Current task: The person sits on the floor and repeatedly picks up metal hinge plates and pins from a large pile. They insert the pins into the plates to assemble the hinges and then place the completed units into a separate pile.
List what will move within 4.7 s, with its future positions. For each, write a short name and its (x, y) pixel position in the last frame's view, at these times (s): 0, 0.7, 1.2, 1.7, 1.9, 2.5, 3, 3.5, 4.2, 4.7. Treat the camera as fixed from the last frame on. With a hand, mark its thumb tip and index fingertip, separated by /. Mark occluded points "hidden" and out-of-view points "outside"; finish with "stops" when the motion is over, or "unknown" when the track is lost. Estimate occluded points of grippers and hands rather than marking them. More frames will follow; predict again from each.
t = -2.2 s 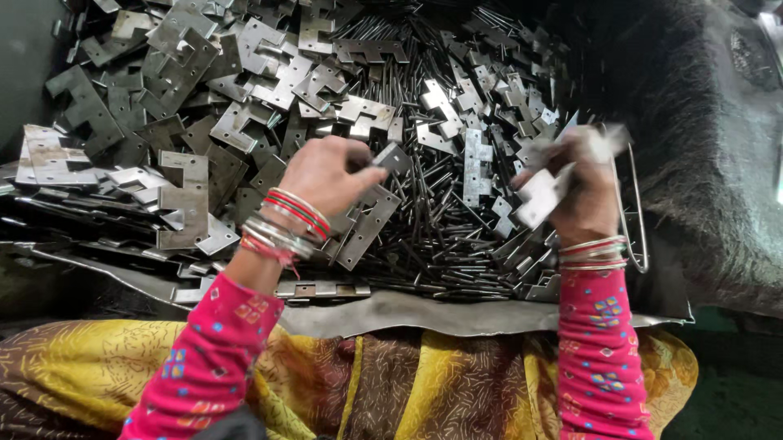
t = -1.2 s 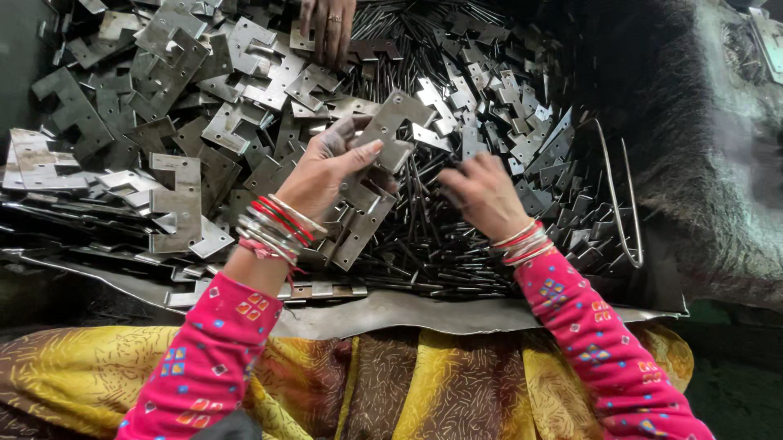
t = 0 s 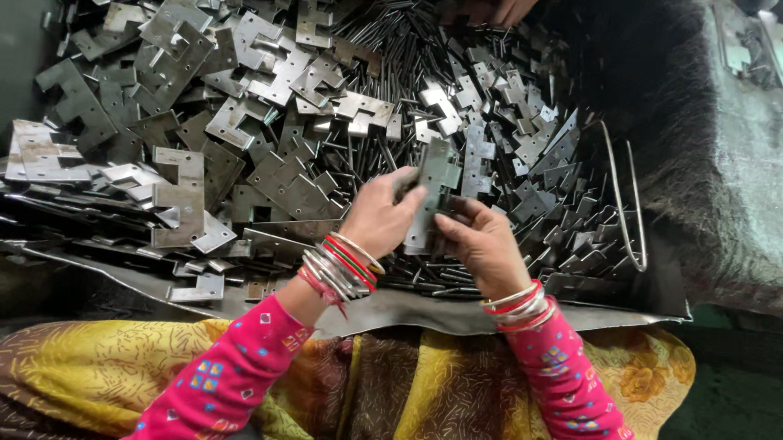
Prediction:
notched steel hinge plate: (427, 196) (777, 127) outside hidden hidden hidden hidden hidden hidden hidden
tabbed steel hinge plate: (443, 196) outside outside hidden hidden hidden hidden hidden hidden hidden
notched steel hinge plate: (291, 189) (381, 199) (454, 173) (394, 147) (384, 104) (384, 126) (436, 168) (446, 197) outside outside
tabbed steel hinge plate: (477, 161) (477, 161) (477, 161) (486, 143) (529, 134) (470, 174) (512, 190) (456, 200) outside outside
left hand: (420, 191)/(423, 176) (391, 229)/(380, 203) (434, 188)/(444, 172) (374, 121)/(380, 94) (358, 117)/(364, 85) (371, 132)/(375, 113) (443, 187)/(429, 171) (438, 218)/(430, 192) (295, 199)/(264, 156) (294, 205)/(260, 161)
right hand: (442, 216)/(436, 200) outside (580, 160)/(592, 151) (480, 168)/(499, 163) (530, 147)/(518, 137) (480, 198)/(485, 192) (502, 178)/(480, 189) (458, 221)/(445, 212) outside (593, 163)/(607, 154)

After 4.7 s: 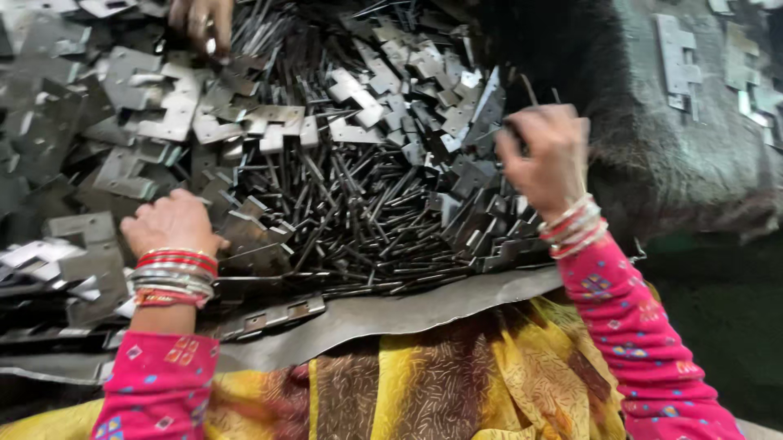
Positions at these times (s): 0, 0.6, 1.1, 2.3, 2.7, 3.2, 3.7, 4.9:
notched steel hinge plate: hidden (261, 193) (292, 179) (330, 235) (371, 228) (571, 75) (701, 58) hidden
tabbed steel hinge plate: hidden hidden (417, 196) (341, 233) (386, 221) (591, 69) (719, 59) hidden
notched steel hinge plate: hidden hidden hidden hidden hidden (247, 215) (289, 178) (322, 199)
left hand: (224, 245)/(174, 210) (249, 177)/(250, 166) (314, 203)/(303, 213) (323, 196)/(348, 198) (308, 194)/(289, 204) (260, 234)/(230, 212) (263, 178)/(255, 161) (335, 219)/(320, 214)
right hand: (501, 137)/(511, 126) (449, 155)/(461, 157) (449, 192)/(456, 188) (363, 264)/(369, 238) (400, 242)/(391, 228) (598, 117)/(600, 114) (695, 57)/(762, 39) (440, 192)/(432, 172)

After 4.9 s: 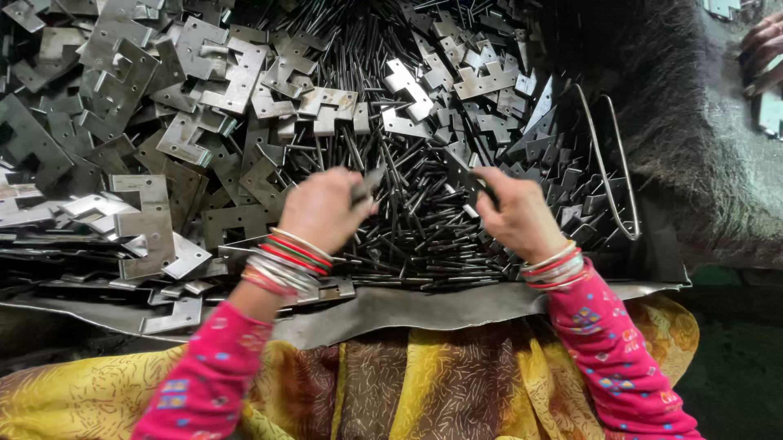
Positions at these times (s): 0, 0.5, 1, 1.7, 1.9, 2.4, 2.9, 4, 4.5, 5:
notched steel hinge plate: (365, 186) (331, 195) (362, 205) (432, 208) (547, 129) (772, 90) (772, 90) hidden hidden hidden
tabbed steel hinge plate: (467, 175) (459, 171) (379, 202) (449, 206) (570, 128) outside outside hidden hidden hidden
notched steel hinge plate: hidden hidden hidden (330, 205) (310, 145) (223, 139) (390, 209) (362, 223) (325, 174) (371, 209)
tabbed steel hinge plate: hidden hidden hidden hidden hidden hidden (489, 156) (480, 183) (479, 175) (388, 205)
thin steel hinge pin: hidden (349, 225) (381, 204) hidden hidden hidden hidden hidden hidden hidden
thin steel hinge pin: hidden hidden hidden hidden hidden hidden hidden hidden (333, 169) (385, 196)
left hand: (374, 206)/(359, 200) (345, 158)/(360, 160) (357, 165)/(389, 176) (324, 213)/(315, 197) (279, 134)/(278, 122) (210, 82)/(229, 109) (404, 218)/(418, 224) (359, 221)/(362, 221) (338, 151)/(349, 149) (367, 173)/(389, 176)
right hand: (482, 191)/(476, 171) (483, 180)/(484, 157) (405, 250)/(411, 210) (446, 222)/(441, 198) (552, 177)/(562, 155) outside (482, 177)/(508, 168) (485, 196)/(495, 189) (494, 182)/(495, 174) (411, 237)/(418, 212)

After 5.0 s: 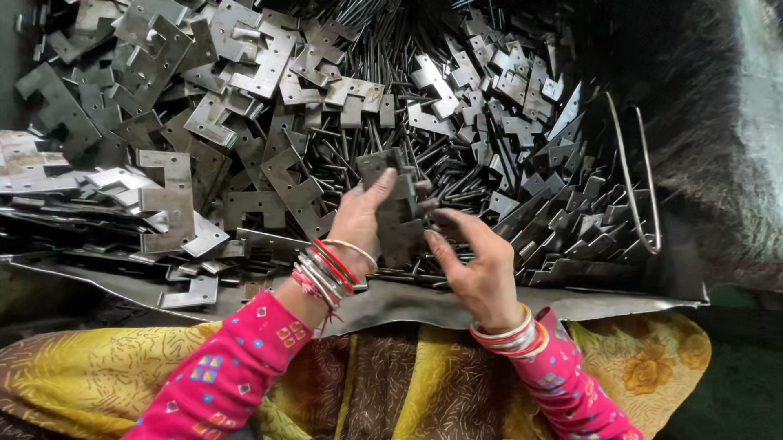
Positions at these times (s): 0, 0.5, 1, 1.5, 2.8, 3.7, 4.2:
notched steel hinge plate: (389, 208) (425, 217) (697, 118) outside hidden hidden hidden
tabbed steel hinge plate: (406, 205) (442, 213) (726, 118) outside hidden hidden hidden
notched steel hinge plate: hidden hidden (309, 208) (307, 190) (381, 189) (375, 198) (415, 211)
tabbed steel hinge plate: hidden hidden hidden hidden (485, 179) (390, 205) (434, 207)
thin steel hinge pin: (405, 196) (449, 201) hidden hidden hidden hidden hidden
left hand: (389, 172)/(410, 176) (347, 208)/(318, 190) (310, 195)/(258, 160) (313, 199)/(261, 157) (374, 202)/(368, 191) (352, 152)/(396, 172) (363, 172)/(352, 169)
right hand: (428, 239)/(436, 214) (442, 234)/(438, 216) (707, 146)/(729, 134) outside (505, 194)/(508, 179) (389, 259)/(399, 231) (443, 226)/(435, 213)

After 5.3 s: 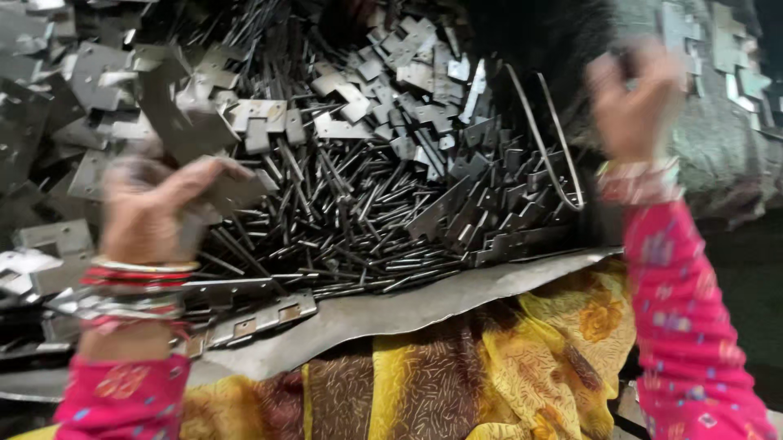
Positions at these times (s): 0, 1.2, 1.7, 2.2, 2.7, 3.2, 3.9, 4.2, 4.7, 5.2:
notched steel hinge plate: (196, 134) (286, 169) (333, 230) (342, 233) (354, 221) (358, 201) (358, 244) (354, 253) (282, 188) (349, 237)
tabbed steel hinge plate: (440, 210) (421, 179) (347, 215) (340, 213) (375, 205) (385, 232) (425, 234) (410, 239) (424, 216) (362, 237)
thin steel hinge pin: hidden hidden hidden hidden hidden hidden hidden hidden (266, 193) (347, 263)
left hand: (211, 159)/(200, 134) (299, 192)/(303, 184) (316, 199)/(329, 203) (279, 194)/(329, 205) (325, 203)/(330, 208) (338, 216)/(326, 197) (318, 259)/(316, 254) (322, 263)/(319, 262) (274, 180)/(290, 172) (330, 212)/(353, 209)
right hand: (607, 78)/(618, 61) (442, 189)/(439, 176) (367, 240)/(365, 218) (360, 253)/(354, 229) (388, 234)/(389, 215) (390, 227)/(392, 224) (405, 205)/(408, 204) (393, 238)/(401, 217) (402, 216)/(405, 177) (385, 229)/(380, 211)

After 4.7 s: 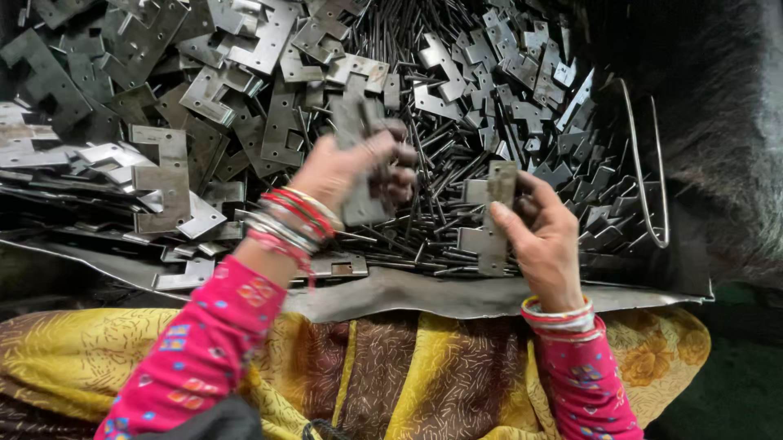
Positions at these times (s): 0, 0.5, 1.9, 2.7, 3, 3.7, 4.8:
notched steel hinge plate: (360, 156) (408, 220) outside hidden hidden hidden hidden
tabbed steel hinge plate: (492, 218) (424, 222) outside hidden hidden hidden hidden
notched steel hinge plate: hidden hidden (342, 145) (299, 99) (287, 81) (358, 189) (364, 176)
tabbed steel hinge plate: hidden hidden hidden hidden hidden (516, 141) (457, 145)
thin steel hinge pin: (372, 153) (425, 240) hidden hidden hidden hidden hidden
left hand: (385, 142)/(398, 139) (424, 187)/(443, 190) (337, 128)/(326, 120) (267, 49)/(302, 73) (306, 61)/(322, 94) (352, 197)/(352, 198) (368, 134)/(389, 147)
right hand: (494, 208)/(506, 171) (475, 217)/(473, 198) outside (526, 156)/(546, 151) (514, 129)/(537, 118) (506, 178)/(519, 164) (501, 168)/(488, 157)

